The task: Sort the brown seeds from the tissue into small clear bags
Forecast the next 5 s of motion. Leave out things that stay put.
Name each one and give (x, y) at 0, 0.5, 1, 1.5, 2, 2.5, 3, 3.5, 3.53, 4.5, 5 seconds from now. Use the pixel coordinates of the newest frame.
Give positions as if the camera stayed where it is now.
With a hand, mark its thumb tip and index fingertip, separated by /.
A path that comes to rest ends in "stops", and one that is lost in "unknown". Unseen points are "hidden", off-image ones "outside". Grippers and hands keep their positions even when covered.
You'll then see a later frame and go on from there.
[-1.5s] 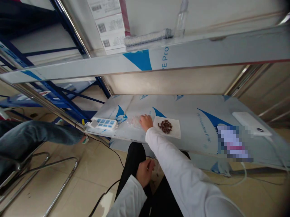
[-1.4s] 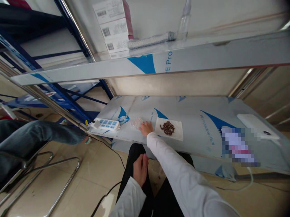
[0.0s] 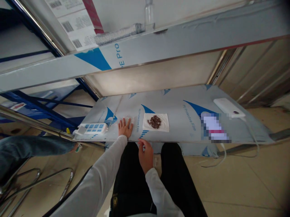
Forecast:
small clear zip bag: hidden hidden hidden hidden hidden hidden hidden (133, 118) (134, 120) (145, 133) (146, 136)
right hand: (142, 144)/(138, 140) (140, 144)/(137, 141) (141, 144)/(137, 141) (154, 134)/(153, 131) (156, 133)/(155, 132) (155, 135)/(153, 132) (155, 135)/(153, 132) (153, 130)/(152, 127) (152, 128)/(151, 125) (149, 129)/(147, 130) (149, 129)/(147, 131)

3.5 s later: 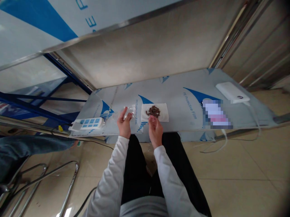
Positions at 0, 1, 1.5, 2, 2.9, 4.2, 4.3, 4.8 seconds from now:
small clear zip bag: (130, 112) (143, 126) (144, 129) (146, 127) (147, 128) (152, 127) (152, 127) (146, 128)
left hand: (130, 113)/(126, 108) (138, 120)/(133, 115) (142, 123)/(143, 126) (146, 122)/(145, 121) (143, 126)/(143, 128) (158, 136)/(153, 117) (159, 134)/(155, 118) (151, 127)/(146, 124)
right hand: (150, 120)/(149, 117) (147, 121)/(145, 122) (147, 122)/(145, 124) (146, 121)/(142, 119) (148, 123)/(147, 120) (153, 128)/(152, 126) (152, 130)/(151, 129) (155, 117)/(152, 113)

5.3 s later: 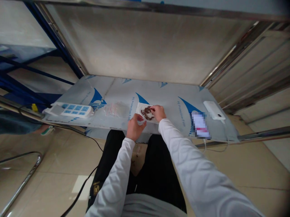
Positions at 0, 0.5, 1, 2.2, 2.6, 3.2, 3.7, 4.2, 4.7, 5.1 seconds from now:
small clear zip bag: (142, 122) (147, 119) (145, 121) (137, 123) (143, 121) (145, 121) (148, 119) stops
left hand: (145, 122)/(142, 118) (152, 118)/(149, 114) (150, 121)/(148, 116) (134, 111)/(137, 112) (139, 109)/(141, 111) (143, 108)/(142, 111) (143, 110)/(144, 112) (143, 110)/(144, 113) (141, 110)/(142, 113) (141, 110)/(145, 112)
right hand: (151, 110)/(148, 109) (147, 116)/(145, 114) (146, 121)/(143, 123) (155, 113)/(156, 112) (146, 110)/(147, 109) (144, 115)/(147, 113) (149, 115)/(150, 117) (150, 115)/(149, 117) (147, 117)/(145, 117) (149, 116)/(148, 116)

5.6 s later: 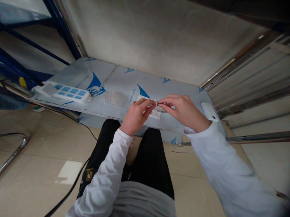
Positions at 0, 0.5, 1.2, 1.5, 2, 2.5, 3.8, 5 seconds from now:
small clear zip bag: (155, 111) (156, 112) (154, 115) (155, 111) (152, 112) (153, 113) hidden (173, 111)
small clear zip bag: hidden hidden hidden hidden hidden hidden (111, 101) (137, 110)
left hand: (155, 107)/(157, 105) (156, 110)/(157, 110) (157, 108)/(152, 103) (154, 105)/(152, 106) (154, 106)/(152, 107) (154, 107)/(153, 109) (117, 99)/(114, 98) (128, 106)/(133, 111)
right hand: (160, 105)/(156, 105) (160, 108)/(157, 111) (162, 111)/(160, 109) (161, 109)/(161, 99) (156, 108)/(155, 107) (159, 109)/(158, 110) unknown

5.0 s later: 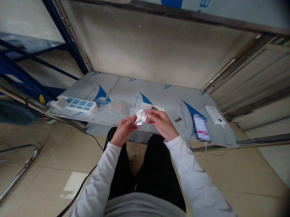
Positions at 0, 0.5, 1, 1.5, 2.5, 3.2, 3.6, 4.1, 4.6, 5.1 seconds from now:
small clear zip bag: (141, 117) (143, 125) (148, 128) (148, 127) (137, 132) (143, 124) (143, 124) (139, 126) stops
left hand: (133, 114)/(137, 118) (138, 120)/(136, 122) (150, 129)/(148, 132) (151, 132)/(149, 135) (145, 130)/(140, 126) (148, 122)/(143, 117) (149, 124)/(145, 117) (144, 123)/(139, 119) stops
right hand: (147, 114)/(145, 112) (151, 127)/(147, 123) (151, 121)/(151, 120) (151, 127)/(146, 122) (152, 118)/(150, 117) (149, 113)/(149, 111) (143, 121)/(141, 120) (153, 115)/(151, 113) (153, 118)/(150, 116) (151, 118)/(147, 116)

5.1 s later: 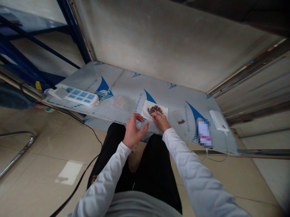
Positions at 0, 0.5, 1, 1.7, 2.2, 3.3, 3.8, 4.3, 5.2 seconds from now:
small clear zip bag: (140, 126) (142, 126) (144, 124) (145, 126) (150, 128) (156, 133) (179, 118) stops
small clear zip bag: hidden hidden hidden hidden hidden hidden hidden (136, 118) (147, 130)
left hand: (147, 124)/(142, 120) (148, 127)/(145, 120) (150, 128)/(146, 115) (144, 119)/(142, 120) (147, 124)/(146, 125) (157, 129)/(158, 133) (124, 107)/(118, 107) (138, 115)/(136, 116) (145, 129)/(143, 130)
right hand: (154, 118)/(150, 116) (146, 125)/(144, 119) (150, 124)/(147, 122) (152, 120)/(149, 119) (156, 125)/(154, 125) (162, 132)/(160, 132) (184, 110)/(188, 110) (150, 115)/(148, 114) (153, 128)/(149, 125)

